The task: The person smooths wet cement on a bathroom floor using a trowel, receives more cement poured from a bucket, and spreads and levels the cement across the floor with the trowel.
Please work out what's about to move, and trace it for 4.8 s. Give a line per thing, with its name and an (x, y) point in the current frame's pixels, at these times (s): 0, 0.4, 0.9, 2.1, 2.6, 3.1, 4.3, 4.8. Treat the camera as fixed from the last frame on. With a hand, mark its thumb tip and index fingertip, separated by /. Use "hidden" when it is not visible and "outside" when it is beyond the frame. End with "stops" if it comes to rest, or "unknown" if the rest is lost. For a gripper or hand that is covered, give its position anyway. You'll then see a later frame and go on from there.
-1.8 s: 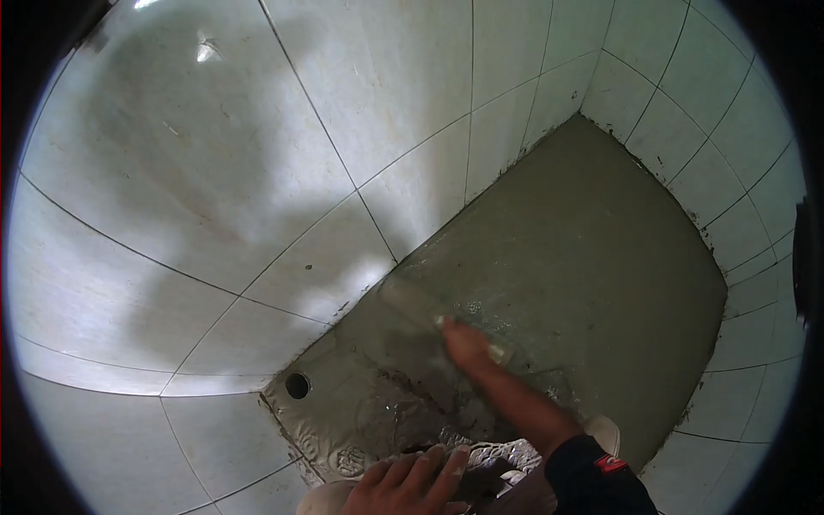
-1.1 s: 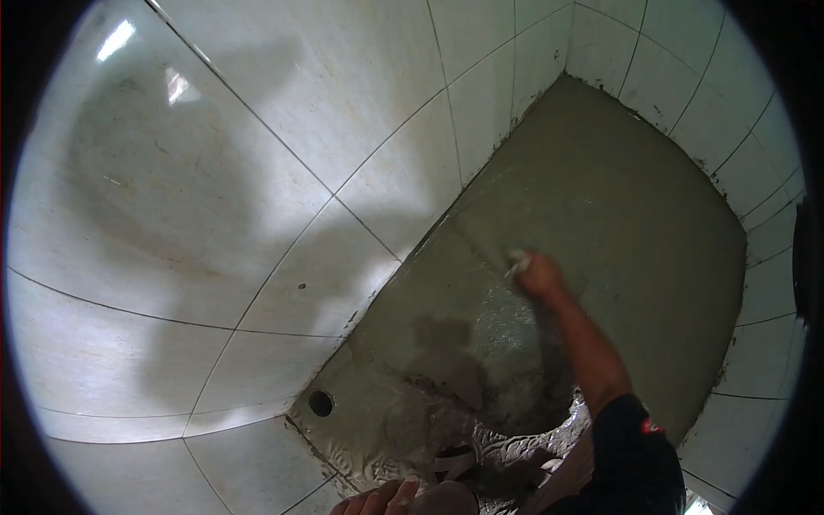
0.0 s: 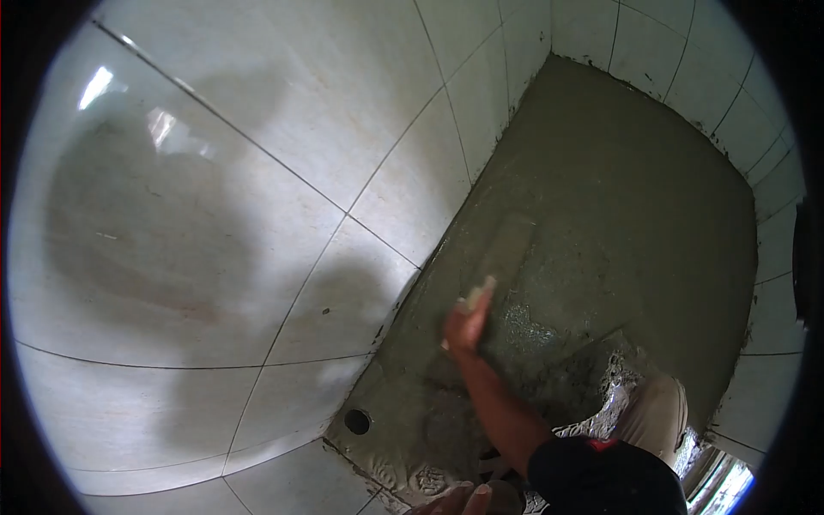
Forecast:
long rectangular cement trowel: (482, 296) (433, 289) (532, 265) (602, 345) (662, 380) (571, 362) (620, 373) (629, 388)
left hand: outside/(482, 489) (484, 489)/(466, 441) (520, 484)/(507, 433) (517, 392)/(503, 354) (627, 485)/(625, 454) (580, 471)/(585, 447) (622, 435)/(634, 424) (625, 444)/(639, 433)
right hand: (452, 302)/(483, 282) (411, 301)/(441, 286) (516, 282)/(537, 258) (593, 387)/(609, 358) (644, 406)/(661, 385) (552, 395)/(572, 381) (621, 395)/(614, 410) (617, 426)/(613, 407)

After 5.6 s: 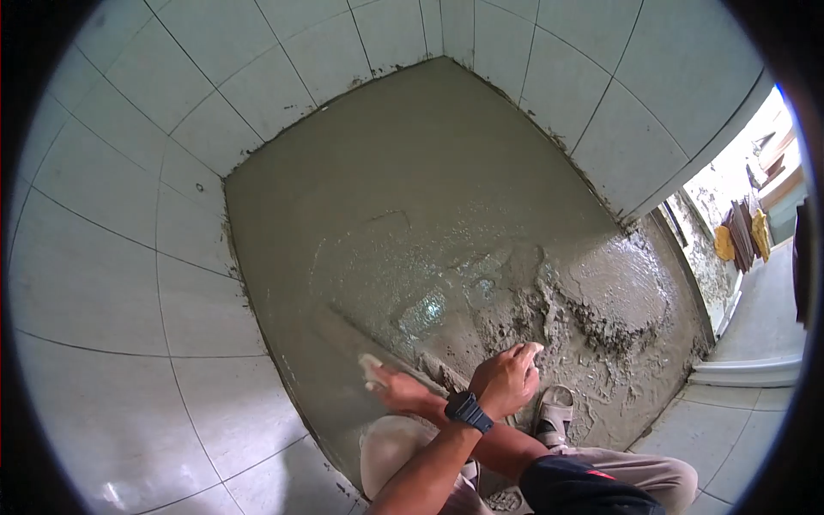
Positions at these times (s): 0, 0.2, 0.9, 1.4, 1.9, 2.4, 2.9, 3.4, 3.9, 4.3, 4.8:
long rectangular cement trowel: (368, 362) (370, 348) (559, 302) (577, 252) (453, 311) (456, 382) (385, 387) (543, 316) (443, 319) (338, 333) (510, 266)
left hand: (536, 368)/(538, 347) (532, 366)/(534, 345) (553, 372)/(554, 347) (542, 357)/(544, 335) (533, 358)/(530, 340) (534, 364)/(530, 346) (526, 359)/(526, 340) (488, 345)/(488, 325) (510, 349)/(506, 324) stops
right hand: (374, 386)/(371, 356) (369, 379)/(368, 354) (544, 311)/(558, 298) (575, 252)/(580, 253) (465, 317)/(465, 307) (436, 379)/(423, 359) (391, 417)/(388, 391) (532, 326)/(549, 307) (455, 348)/(458, 337) (338, 355)/(340, 334) (503, 278)/(516, 264)

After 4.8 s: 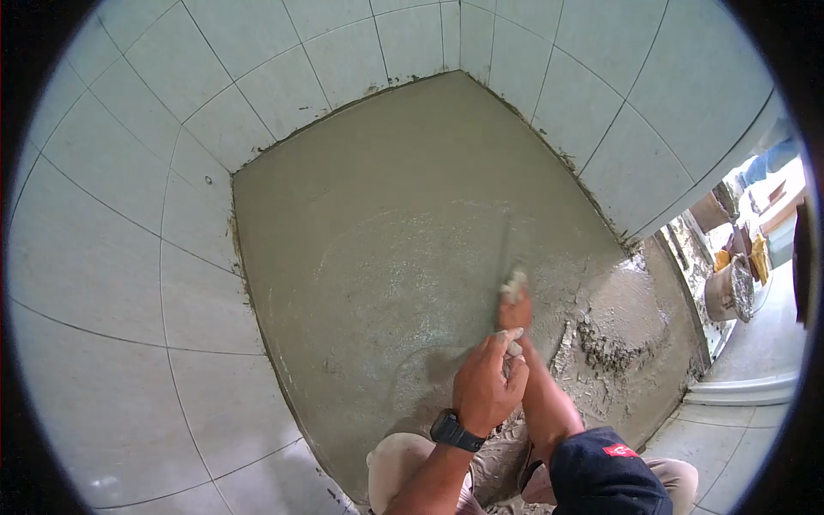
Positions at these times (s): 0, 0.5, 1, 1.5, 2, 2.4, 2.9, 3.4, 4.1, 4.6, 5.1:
long rectangular cement trowel: (515, 281) (425, 321) (410, 237) (595, 299) (581, 313) (504, 248) (578, 268) (625, 328) (460, 368) (426, 409) (530, 336)
left hand: (517, 357)/(515, 332) (530, 356)/(528, 327) (472, 336)/(459, 312) (517, 322)/(514, 304) (541, 338)/(540, 321) (536, 343)/(535, 324) (534, 340)/(533, 324) (572, 356)/(571, 337) (611, 393)/(610, 366) (599, 396)/(599, 365) (595, 404)/(594, 372)
right hand: (508, 292)/(521, 279) (421, 352)/(416, 337) (402, 249)/(412, 236) (591, 297)/(599, 293) (579, 322)/(575, 319) (496, 263)/(502, 252) (572, 265)/(583, 261) (625, 336)/(625, 336) (477, 382)/(484, 379) (448, 433)/(440, 409) (503, 360)/(490, 355)

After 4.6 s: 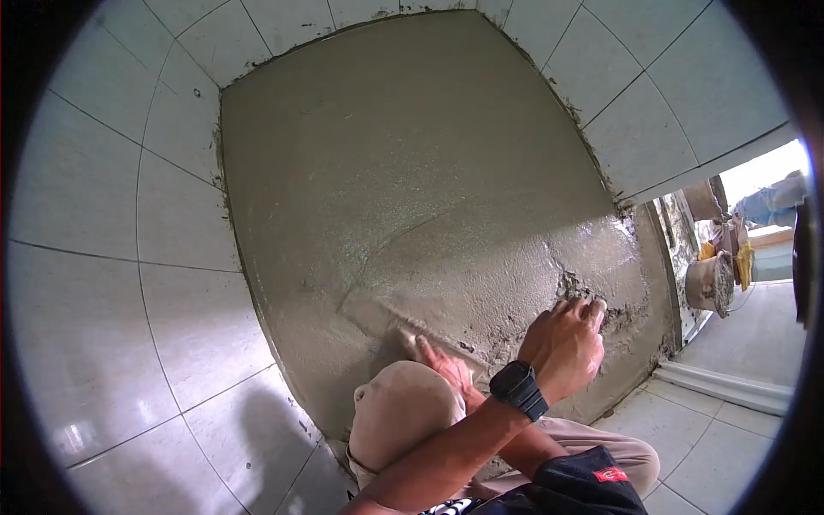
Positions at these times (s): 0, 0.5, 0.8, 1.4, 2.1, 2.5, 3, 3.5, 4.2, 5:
long rectangular cement trowel: (406, 337) (516, 275) (369, 316) (498, 265) (361, 327) (481, 277) (599, 284) (517, 224) (382, 364) (482, 191)
left hand: (595, 336)/(597, 304) (589, 345)/(591, 310) (589, 349)/(592, 312) (591, 357)/(594, 318) (581, 352)/(584, 312) (580, 352)/(584, 314) (571, 359)/(578, 321) (568, 365)/(573, 326) (585, 346)/(583, 310) (565, 365)/(560, 317)
right hand: (426, 366)/(420, 339) (487, 295)/(473, 289) (378, 341)/(378, 316) (496, 282)/(506, 258) (372, 349)/(370, 324) (480, 306)/(496, 285) (597, 291)/(591, 293) (530, 227)/(519, 234) (409, 358)/(406, 344) (495, 188)/(482, 196)

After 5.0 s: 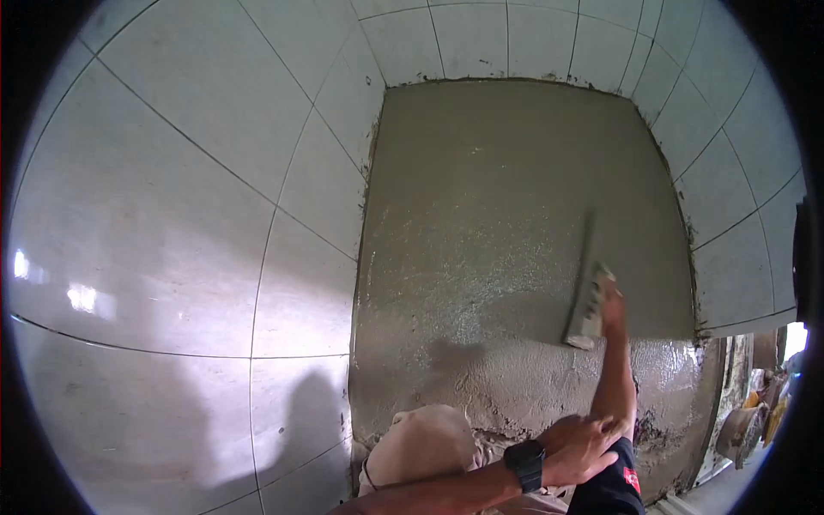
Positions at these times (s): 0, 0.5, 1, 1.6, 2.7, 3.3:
long rectangular cement trowel: (595, 281) (431, 392) (541, 293) (383, 266) (618, 365) (532, 279)
left hand: (609, 454)/(623, 413) (625, 417)/(624, 381) (629, 445)/(631, 405) (572, 442)/(568, 398) (627, 450)/(637, 418) (614, 425)/(626, 400)
right hand: (607, 282)/(593, 285) (448, 385)/(445, 372) (539, 303)/(538, 303) (382, 277)/(394, 262) (608, 385)/(607, 376) (525, 295)/(527, 285)

